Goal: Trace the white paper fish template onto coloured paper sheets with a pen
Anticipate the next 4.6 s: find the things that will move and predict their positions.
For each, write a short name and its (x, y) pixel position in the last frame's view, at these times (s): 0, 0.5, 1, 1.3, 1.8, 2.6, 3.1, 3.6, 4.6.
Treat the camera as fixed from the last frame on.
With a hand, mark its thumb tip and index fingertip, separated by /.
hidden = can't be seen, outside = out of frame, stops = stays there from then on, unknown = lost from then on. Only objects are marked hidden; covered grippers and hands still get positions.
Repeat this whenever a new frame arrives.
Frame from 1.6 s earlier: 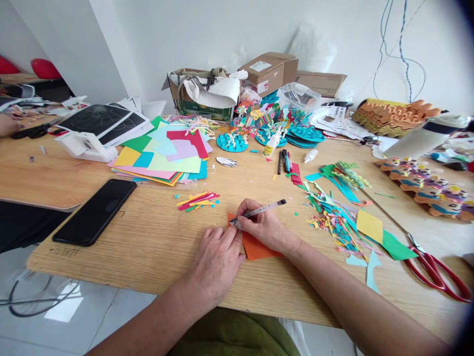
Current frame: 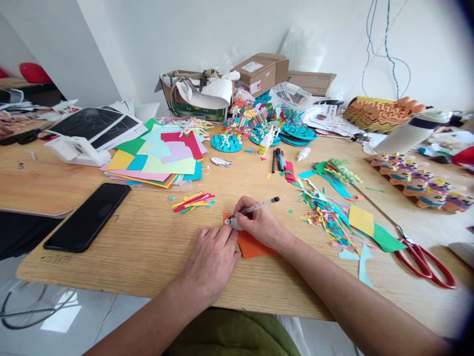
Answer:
clear ballpoint pen with black end: (253, 208) (255, 207) (257, 207) (257, 206) (257, 206) (259, 206) (260, 206) (261, 206) (264, 206)
right hand: (237, 217)/(236, 217) (240, 215)/(239, 215) (242, 214)/(242, 214) (243, 213)/(242, 213) (244, 213)/(243, 213) (247, 213)/(245, 213) (247, 213)/(246, 213) stops

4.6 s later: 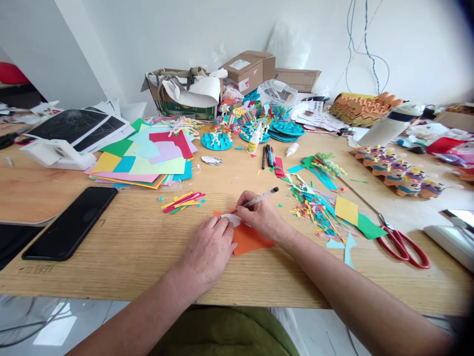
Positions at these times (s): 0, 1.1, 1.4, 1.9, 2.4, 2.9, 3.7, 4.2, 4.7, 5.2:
clear ballpoint pen with black end: (253, 202) (254, 202) (256, 202) (258, 203) (260, 203) (261, 205) (268, 207) stops
left hand: (233, 243)/(233, 230) (233, 242)/(236, 227) (234, 242)/(236, 228) (235, 241)/(236, 227) (235, 242)/(236, 228) (235, 240)/(239, 226) (235, 240)/(238, 227) (238, 240)/(241, 225) stops
right hand: (240, 209)/(239, 209) (241, 209)/(240, 210) (242, 209)/(242, 210) (243, 210)/(242, 212) (244, 211)/(243, 212) (246, 212)/(246, 212) (253, 216)/(251, 215) stops

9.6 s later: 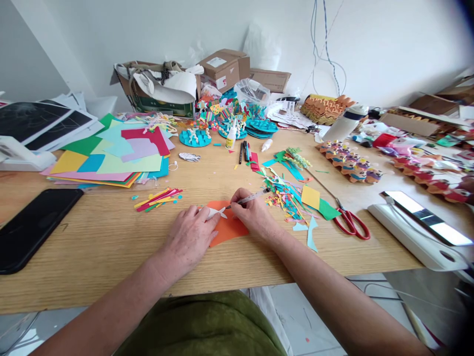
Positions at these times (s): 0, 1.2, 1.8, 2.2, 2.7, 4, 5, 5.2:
clear ballpoint pen with black end: (247, 199) (244, 201) (246, 201) (245, 200) (243, 201) (249, 209) stops
right hand: (235, 206)/(234, 206) (233, 209)/(231, 210) (235, 207)/(233, 209) (233, 208)/(231, 210) (232, 209)/(230, 210) (239, 216)/(236, 216) stops

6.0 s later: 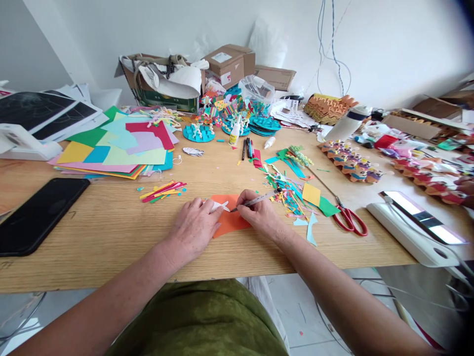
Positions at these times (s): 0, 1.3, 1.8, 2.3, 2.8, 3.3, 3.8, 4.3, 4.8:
clear ballpoint pen with black end: (253, 202) (247, 197) (245, 196) (245, 196) (247, 198) (251, 201) (246, 198) stops
right hand: (242, 208)/(239, 209) (235, 206)/(232, 207) (233, 205)/(230, 205) (232, 205)/(230, 205) (235, 206)/(233, 207) (240, 208)/(239, 208) (233, 206)/(230, 207) (232, 206)/(230, 206) (229, 208)/(227, 210)

